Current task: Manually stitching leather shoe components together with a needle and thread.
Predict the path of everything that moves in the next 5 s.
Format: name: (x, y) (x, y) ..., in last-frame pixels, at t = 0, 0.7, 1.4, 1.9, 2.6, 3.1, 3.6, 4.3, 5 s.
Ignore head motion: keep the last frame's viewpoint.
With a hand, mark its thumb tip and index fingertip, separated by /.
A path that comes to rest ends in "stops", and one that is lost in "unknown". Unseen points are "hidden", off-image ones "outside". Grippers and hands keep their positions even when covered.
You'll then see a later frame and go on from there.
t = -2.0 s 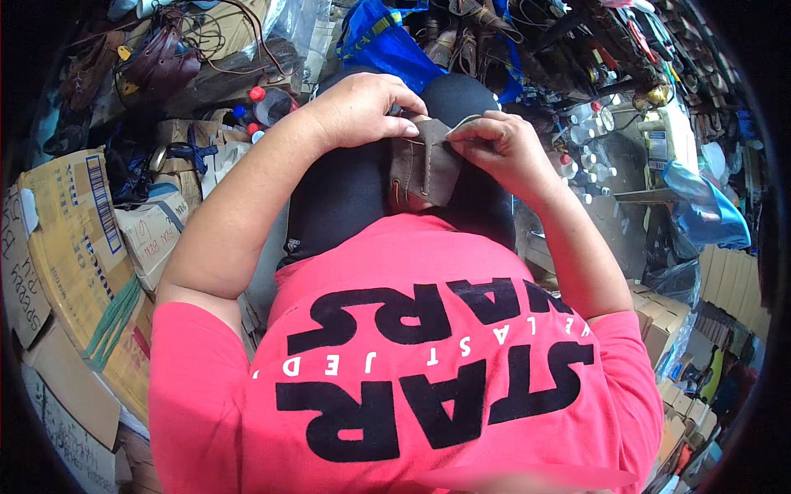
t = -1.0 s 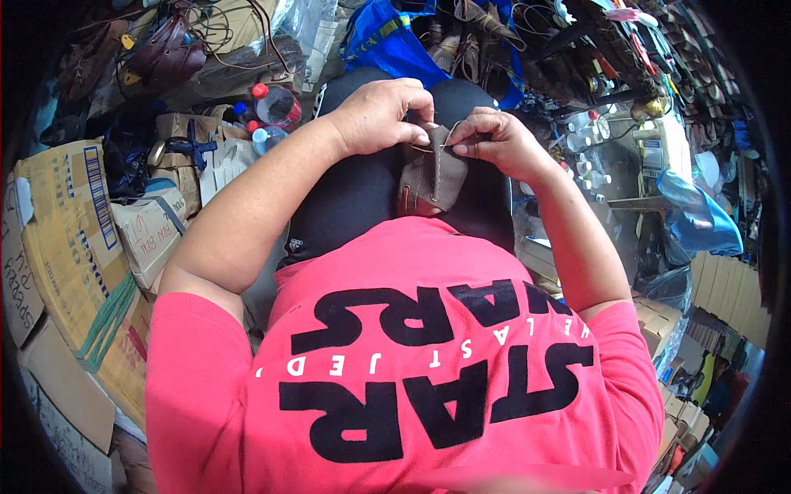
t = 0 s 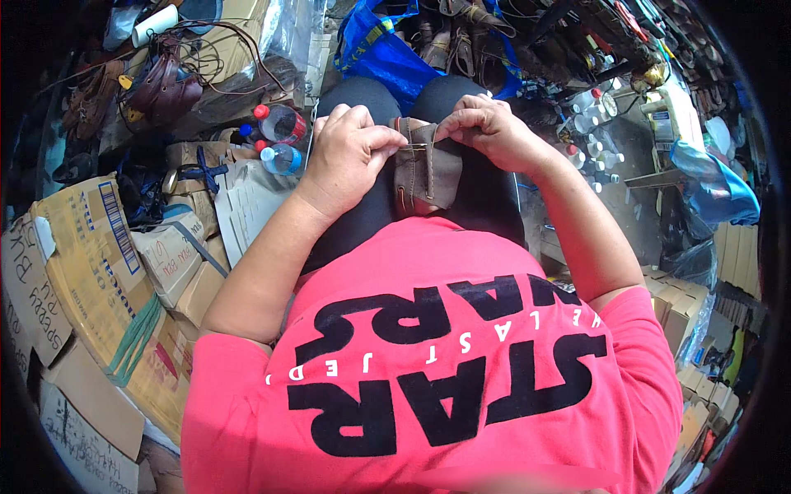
tan stitching thread: (420, 144) (425, 144) (432, 120) (425, 128) (410, 145) (426, 138) (439, 144) (458, 152) (455, 142)
metal sewing needle: (409, 146) (413, 148) (420, 139) hidden hidden hidden hidden (465, 152) (456, 151)
left hand: (392, 148)/(399, 142) (384, 157)/(401, 146) (414, 143)/(410, 135) (404, 141)/(408, 138) (355, 102)/(355, 116) (352, 127)/(340, 122) (432, 150)/(440, 134) stops
right hand: (450, 136)/(439, 138) (456, 146)/(440, 138) (435, 139)/(440, 133) (445, 139)/(442, 135) (473, 84)/(472, 105) (483, 135)/(483, 130) (464, 158)/(469, 142) (481, 161)/(477, 155) (469, 153)/(461, 146)

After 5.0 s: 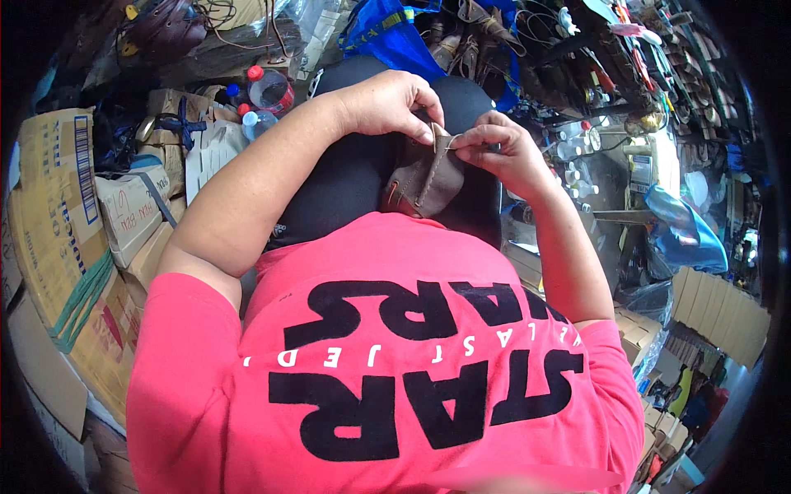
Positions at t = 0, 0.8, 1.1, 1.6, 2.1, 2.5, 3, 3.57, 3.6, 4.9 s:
tan stitching thread: (450, 141) (423, 138) (369, 138) (359, 136) (359, 142) (409, 142) (411, 143) (411, 144) (410, 144) (425, 133)
metal sewing needle: (449, 149) (432, 146) (431, 147) (424, 145) stops
left hand: (425, 143)/(437, 128) (397, 130)/(409, 109) (291, 112)/(320, 94) (278, 108)/(308, 87) (282, 122)/(308, 95) (376, 137)/(393, 130) (385, 143)/(403, 134) (386, 145)/(399, 140) (388, 141)/(402, 137) (399, 143)/(388, 141)
right hand: (461, 154)/(455, 146) (450, 156)/(450, 147) (452, 162)/(444, 150) (455, 159)/(433, 146) (452, 160)/(433, 146) (451, 142)/(433, 138) (449, 141)/(433, 138) (445, 146)/(429, 136) (445, 144)/(429, 135) (426, 148)/(435, 146)

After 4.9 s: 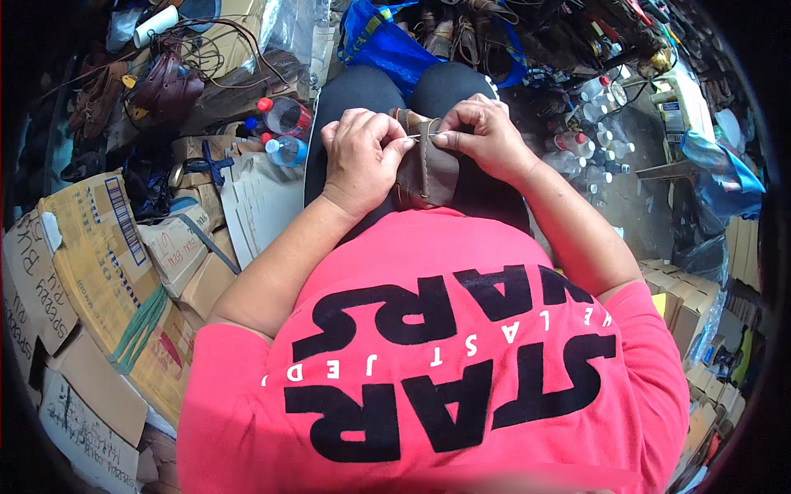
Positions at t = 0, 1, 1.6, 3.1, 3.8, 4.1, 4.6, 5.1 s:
brown leather shoe: (425, 162) (422, 163) (418, 160) (428, 163) (435, 166) (435, 164) (443, 187) (403, 146)
tan stitching thread: (430, 126) (423, 130) (418, 134) (411, 139) (423, 142) (424, 142) (469, 122) hidden
metal sewing needle: (417, 138) hidden (469, 105) (442, 129) (450, 129) (448, 131) hidden hidden
left hand: (407, 142)/(395, 143) (365, 151)/(380, 145) (380, 118)/(361, 119) (413, 129)/(420, 115) (423, 131)/(423, 117) (423, 129)/(424, 116) (439, 176)/(451, 160) (425, 184)/(423, 178)
right hand: (436, 140)/(446, 136) (466, 132)/(463, 130) (459, 115)/(476, 121) (455, 133)/(448, 126) (453, 133)/(455, 128) (456, 137)/(461, 127) (484, 121)/(481, 102) (404, 158)/(399, 124)

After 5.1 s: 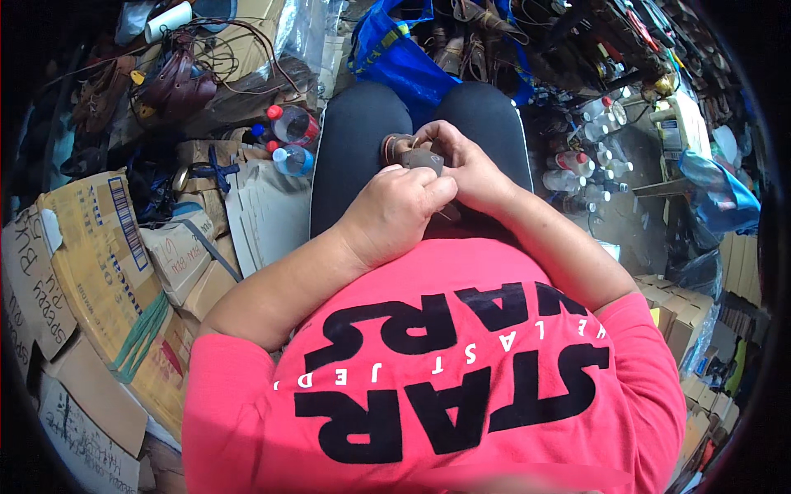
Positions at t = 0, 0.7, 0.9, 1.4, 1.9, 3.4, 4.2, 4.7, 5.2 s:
brown leather shoe: (418, 165) (416, 162) (442, 189) (436, 187) (442, 187) (440, 187) (440, 185) stops
tan stitching thread: hidden hidden hidden (410, 175) (473, 139) (412, 180) (416, 168) stops
metal sewing needle: hidden hidden hidden hidden (463, 64) (452, 158) (448, 153) (437, 149) (439, 149)
left hand: (438, 204)/(438, 199) (439, 204)/(441, 201) (431, 179)/(432, 163) (414, 155)/(430, 141) (423, 161)/(434, 148) (420, 158)/(434, 144) (429, 149)/(432, 132) (396, 152)/(409, 143) (401, 148)/(414, 142)
right hand: (417, 177)/(413, 142) (420, 169)/(424, 139) (481, 173)/(474, 140) (532, 79)/(525, 75) (467, 66)/(467, 63) (464, 161)/(459, 153) (455, 159)/(456, 151) (465, 149)/(452, 146) (464, 146)/(451, 144)

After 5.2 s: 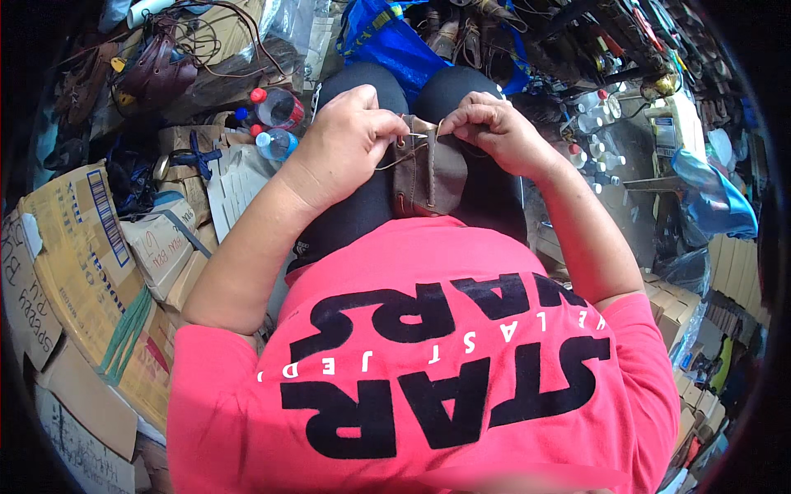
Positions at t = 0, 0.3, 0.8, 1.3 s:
tan stitching thread: (403, 158) (412, 152) (401, 157) (420, 140)
metal sewing needle: (430, 136) (434, 137) (440, 133) (408, 135)
metal sewing needle: (412, 135) (420, 138) (420, 132) (456, 133)
left hand: (390, 134)/(405, 128) (396, 140)/(413, 134) (390, 137)/(405, 127) (389, 140)/(384, 132)
right hand: (456, 133)/(443, 131) (457, 137)/(444, 133) (459, 140)/(446, 129) (466, 139)/(469, 132)

